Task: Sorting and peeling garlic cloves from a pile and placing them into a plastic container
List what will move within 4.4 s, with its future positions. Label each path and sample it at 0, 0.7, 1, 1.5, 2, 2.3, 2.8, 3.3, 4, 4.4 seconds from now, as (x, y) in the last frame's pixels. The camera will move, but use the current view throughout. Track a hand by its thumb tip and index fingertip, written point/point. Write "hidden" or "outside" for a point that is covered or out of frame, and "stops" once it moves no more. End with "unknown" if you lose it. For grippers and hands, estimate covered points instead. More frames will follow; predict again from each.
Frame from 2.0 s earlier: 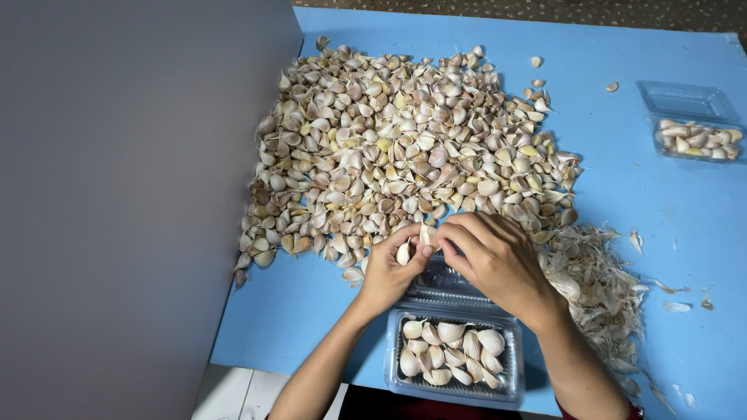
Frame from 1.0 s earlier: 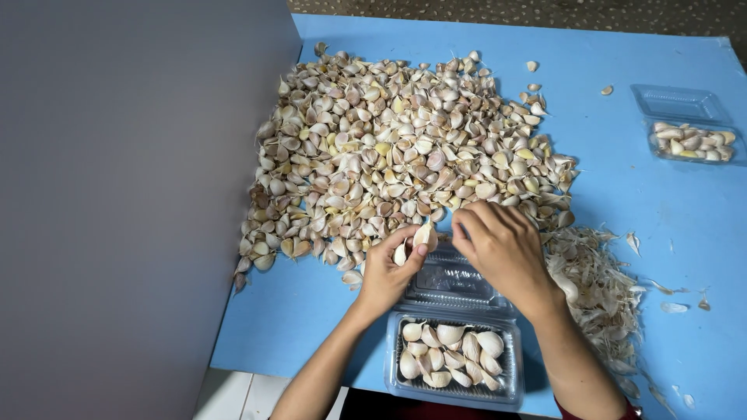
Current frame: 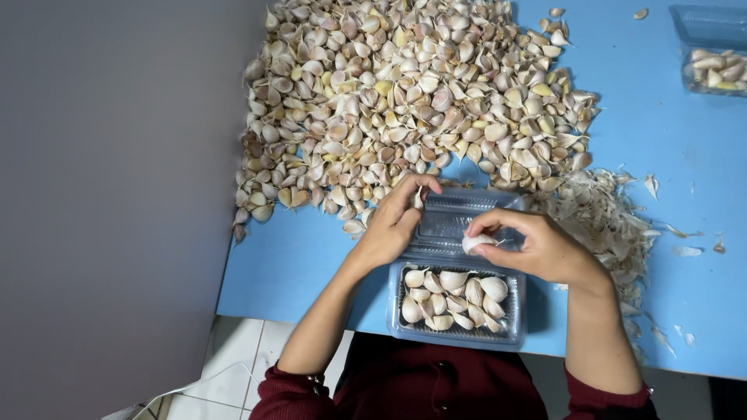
large white garlic clove: (477, 244) (433, 300) stops
cream garlic clove with pointed tip: (418, 199) (432, 229) (417, 272) (413, 282) (416, 287) (416, 285) (416, 285) (415, 283) (405, 293) (405, 293)
left hand: (413, 218)/(440, 191) (436, 246)/(450, 194) (425, 293)/(426, 252) (412, 298)/(415, 271) (404, 297)/(418, 281) (404, 297)/(416, 277) (414, 295)/(417, 278) (419, 294)/(421, 271) (377, 192)/(382, 171) (383, 192)/(392, 175)
right hand: (479, 250)/(470, 236) (442, 310)/(443, 302) (443, 304)/(442, 300) (450, 298)/(443, 293) (449, 296)/(442, 290) (448, 296)/(440, 285) (457, 277)/(445, 269) (455, 273)/(445, 268) (463, 237)/(453, 237) (459, 232)/(450, 227)

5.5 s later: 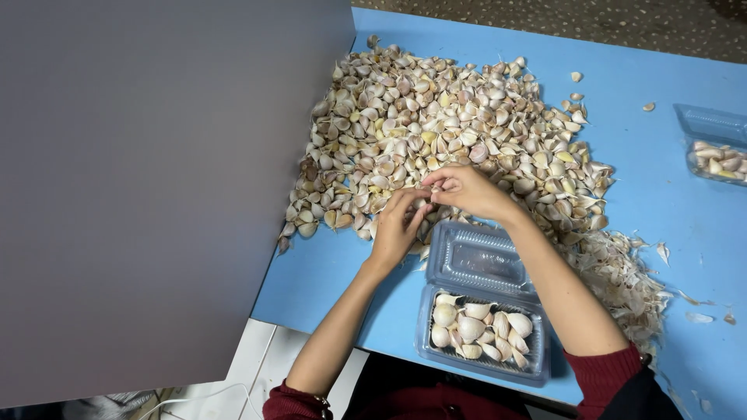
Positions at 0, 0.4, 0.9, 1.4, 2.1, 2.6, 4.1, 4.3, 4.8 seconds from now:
slim pale garlic clove: (418, 204) (450, 224) (469, 246) (471, 250) (469, 252) (471, 255) (467, 267) stops
small pinkish garlic clove: (437, 190) (503, 230) (515, 266) (518, 268) (516, 274) (522, 270) (483, 272) (486, 269) (489, 269)
left hand: (430, 208)/(430, 195) (450, 231)/(456, 200) (468, 256)/(470, 232) (463, 252)/(467, 239) (461, 268)/(465, 235) (467, 271)/(475, 245) (470, 281)/(478, 263) (468, 278)/(479, 262) (470, 274)/(478, 252)
right hand: (434, 200)/(424, 185) (507, 222)/(492, 208) (480, 258)/(477, 238) (487, 251)/(481, 242) (484, 263)/(486, 246) (492, 264)/(493, 248) (476, 283)/(482, 238) (474, 282)/(489, 231) (481, 273)/(482, 255)

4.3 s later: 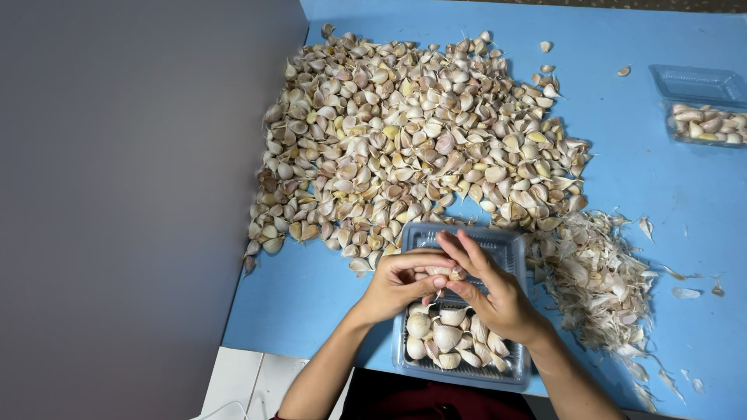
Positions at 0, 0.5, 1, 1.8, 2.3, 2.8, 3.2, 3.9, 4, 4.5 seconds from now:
slim pale garlic clove: (440, 272) (441, 272) (430, 265) (421, 264) (418, 265) (421, 274) (420, 274) (416, 273) stops
small pinkish garlic clove: (458, 274) (461, 274) (448, 266) (447, 260) (450, 262) (451, 262) (452, 263) (447, 261) stops
left hand: (442, 283)/(452, 265) (445, 278)/(453, 254) (442, 273)/(445, 255) (444, 268)/(439, 255) (442, 270)/(437, 259) (453, 273)/(443, 268) (451, 273)/(445, 270) (445, 270)/(438, 272) stops
right hand: (448, 287)/(457, 235) (453, 278)/(452, 259) (455, 274)/(452, 260) (460, 262)/(455, 259) (467, 261)/(458, 256) (468, 261)/(458, 258) (470, 260)/(459, 258) (462, 262)/(456, 258) stops

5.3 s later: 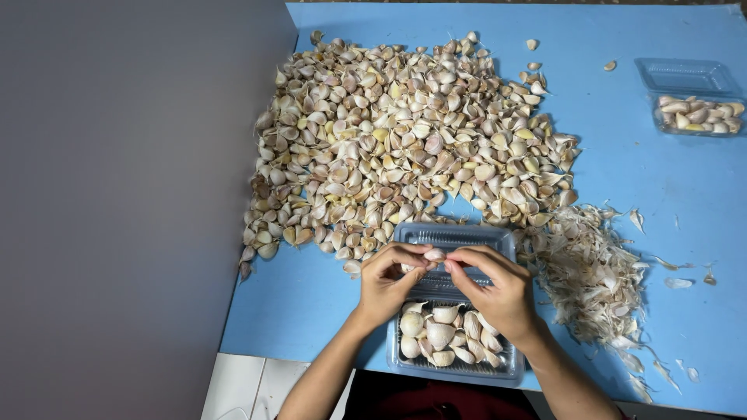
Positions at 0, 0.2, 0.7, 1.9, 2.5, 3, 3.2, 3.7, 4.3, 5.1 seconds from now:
left hand: (436, 262)/(428, 266) (437, 266)/(429, 268) (437, 265)/(439, 253) (431, 268)/(441, 254) (434, 270)/(448, 257) (433, 268)/(447, 258) (433, 270)/(447, 257) (439, 274)/(452, 265) (432, 266)/(449, 256) (439, 275)/(448, 258)
right hand: (452, 258)/(448, 257) (454, 259)/(451, 260) (449, 262)/(448, 261) (444, 270)/(441, 251) (447, 275)/(447, 258) (446, 275)/(446, 256) (446, 274)/(446, 257) (458, 273)/(455, 264) (472, 259)/(473, 250) (453, 270)/(453, 260)

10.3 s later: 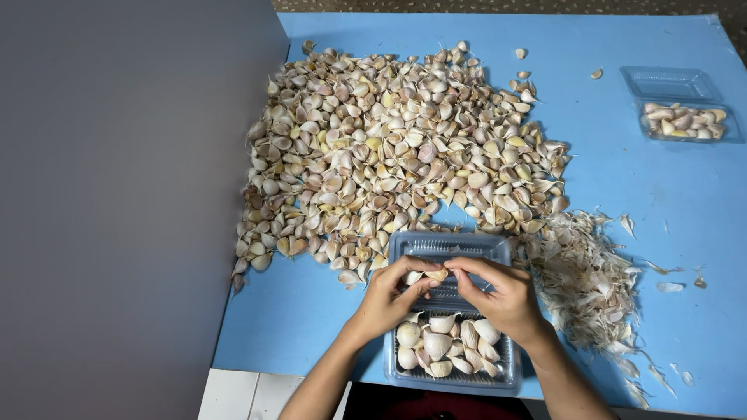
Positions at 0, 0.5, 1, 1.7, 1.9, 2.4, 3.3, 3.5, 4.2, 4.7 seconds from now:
slim pale garlic clove: (413, 276) (411, 278) (408, 276) (389, 255) (387, 255) (388, 255) (414, 276) (420, 284) (406, 256) (437, 280)
small pinkish garlic clove: (437, 274) (434, 273) (432, 272) (407, 248) (405, 246) (406, 246) (437, 276) (446, 282) (459, 353) (457, 348)
left hand: (435, 283)/(435, 271) (433, 286)/(435, 270) (430, 283)/(433, 270) (401, 248)/(409, 239) (398, 247)/(407, 237) (401, 246)/(410, 239) (438, 274)/(440, 272) (443, 286)/(441, 283) (408, 257)/(412, 223) (430, 284)/(448, 254)
right hand: (459, 278)/(452, 261) (452, 281)/(450, 264) (451, 279)/(451, 271) (473, 249)/(472, 247) (464, 257)/(457, 249) (469, 255)/(468, 252) (467, 277)/(459, 249) (457, 294)/(445, 276) (464, 374)/(465, 356) (462, 318)/(450, 281)

